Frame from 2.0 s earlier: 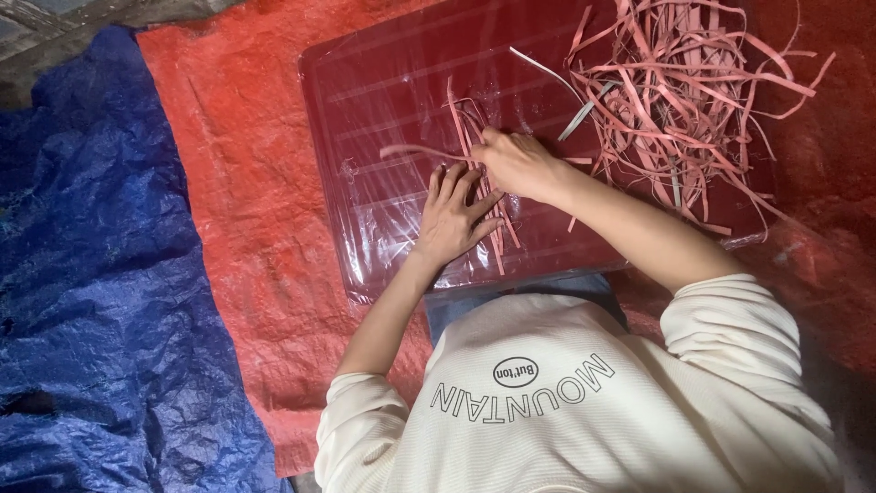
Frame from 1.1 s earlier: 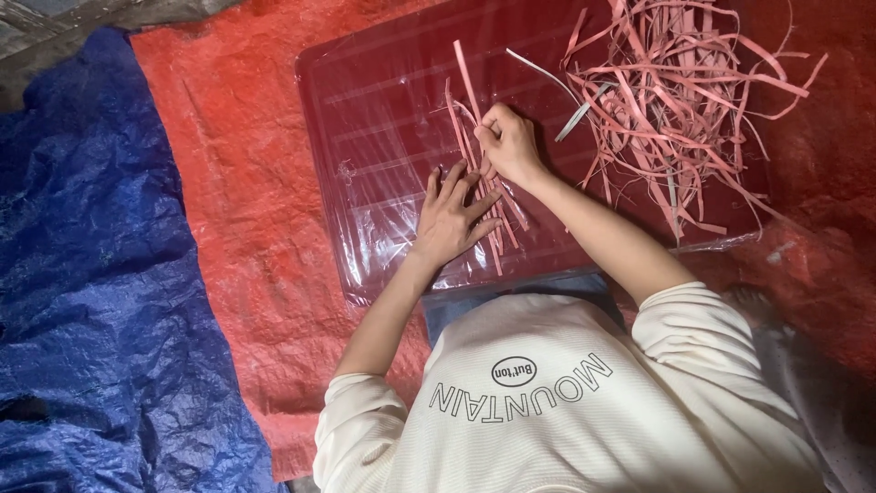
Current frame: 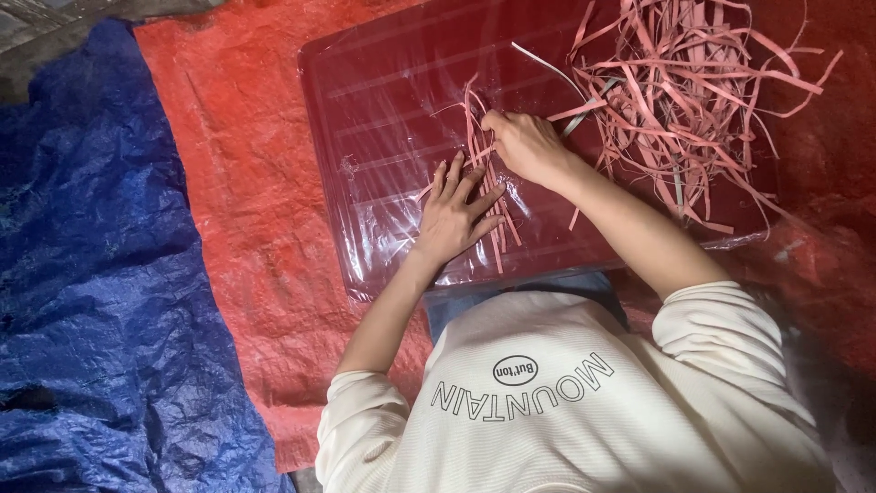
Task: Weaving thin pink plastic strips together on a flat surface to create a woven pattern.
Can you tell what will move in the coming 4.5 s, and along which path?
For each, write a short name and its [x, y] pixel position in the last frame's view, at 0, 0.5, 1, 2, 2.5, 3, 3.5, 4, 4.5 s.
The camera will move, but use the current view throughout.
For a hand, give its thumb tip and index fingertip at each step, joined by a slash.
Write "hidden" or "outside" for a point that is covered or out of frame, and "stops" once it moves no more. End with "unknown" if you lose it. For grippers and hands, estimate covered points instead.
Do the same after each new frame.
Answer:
flat pink plastic strip: [493, 145] [492, 169] [484, 177] stops
left hand: [506, 218]/[504, 189] [506, 218]/[504, 188] [491, 221]/[487, 184] [490, 215]/[475, 173] [488, 214]/[473, 173] [487, 214]/[472, 173] [487, 214]/[473, 173] [487, 214]/[473, 173] [491, 221]/[473, 174]
right hand: [502, 143]/[489, 134] [498, 172]/[493, 176] [493, 181]/[489, 182] [489, 180]/[491, 183] [481, 195]/[478, 176] [484, 203]/[477, 164] [483, 205]/[467, 164] [485, 207]/[471, 164] [467, 161]/[459, 144]

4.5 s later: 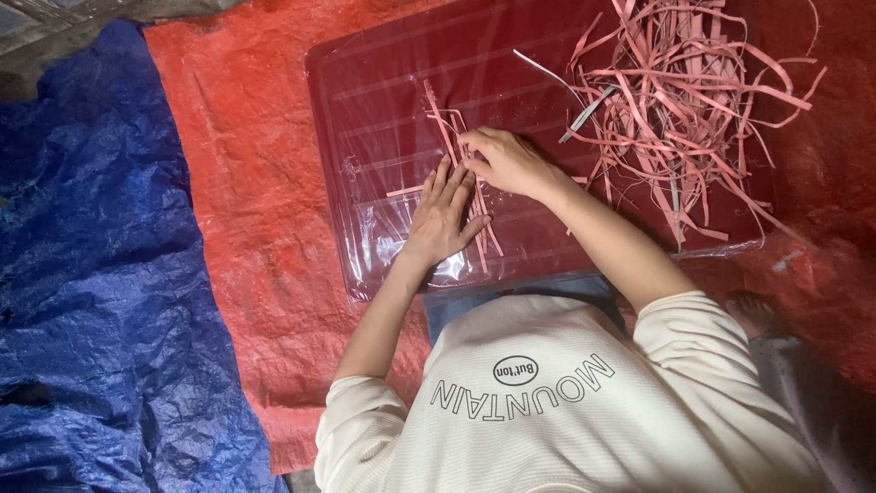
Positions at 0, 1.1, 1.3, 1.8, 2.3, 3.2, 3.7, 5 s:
right hand: [468, 163]/[461, 146] [458, 125]/[467, 127] [459, 130]/[460, 105] [489, 182]/[488, 176] [484, 178]/[490, 184] [483, 187]/[489, 188] [482, 201]/[479, 187] [480, 203]/[478, 184]

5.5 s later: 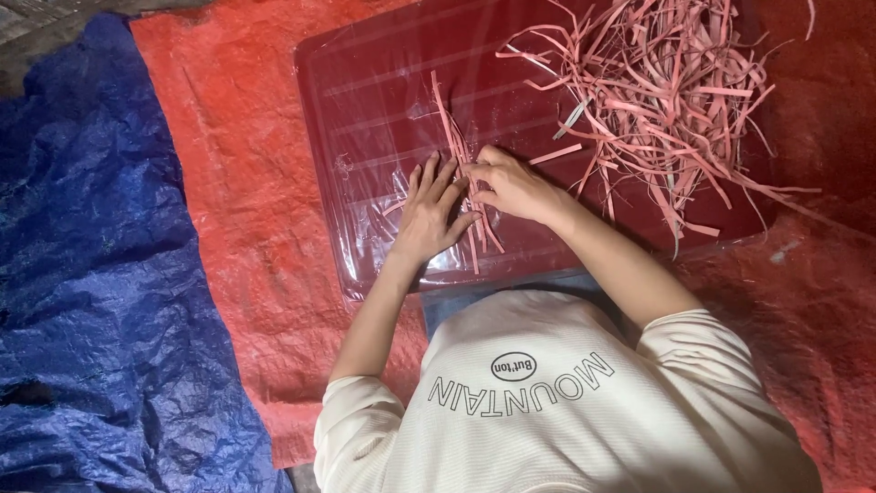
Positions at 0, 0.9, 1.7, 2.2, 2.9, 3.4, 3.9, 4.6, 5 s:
long curled pink plastic strip: hidden hidden hidden hidden hidden hidden [575, 128] [523, 188] [498, 205]
left hand: [482, 220]/[466, 183] [481, 216]/[463, 180] [472, 211]/[474, 180] [471, 213]/[473, 183] [462, 214]/[470, 179] stops
right hand: [475, 203]/[469, 177] [476, 203]/[466, 173] [479, 196]/[464, 172] [480, 204]/[471, 180] [569, 53]/[577, 70] unknown

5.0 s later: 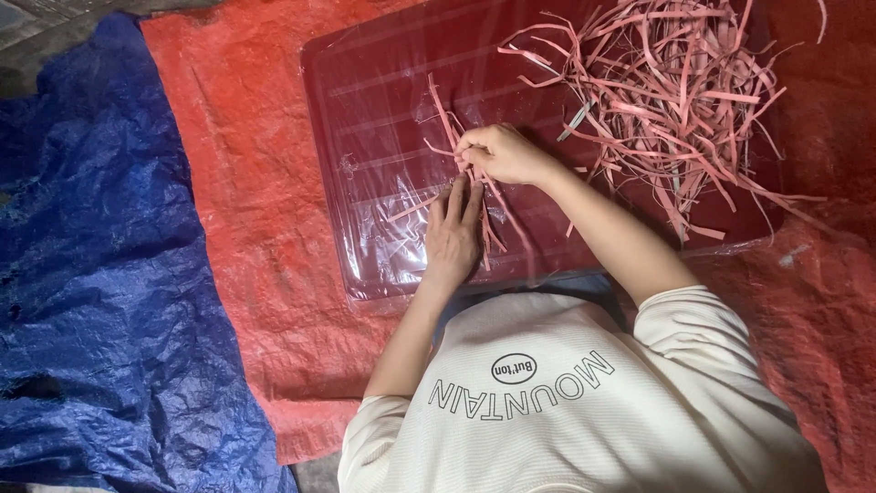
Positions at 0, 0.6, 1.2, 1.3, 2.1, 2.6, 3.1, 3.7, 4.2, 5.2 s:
long curled pink plastic strip: [504, 205] [507, 197] [496, 176] [496, 182] [498, 192] [521, 177] [495, 191] [506, 189] [507, 183] [506, 174]
right hand: [463, 153]/[457, 158] [458, 140]/[453, 147] [448, 112]/[445, 121] [451, 114]/[447, 122] [458, 130]/[449, 140] [451, 175]/[441, 171] [465, 164]/[465, 172] [506, 219]/[505, 190] [511, 185]/[500, 184] [506, 170]/[502, 175]

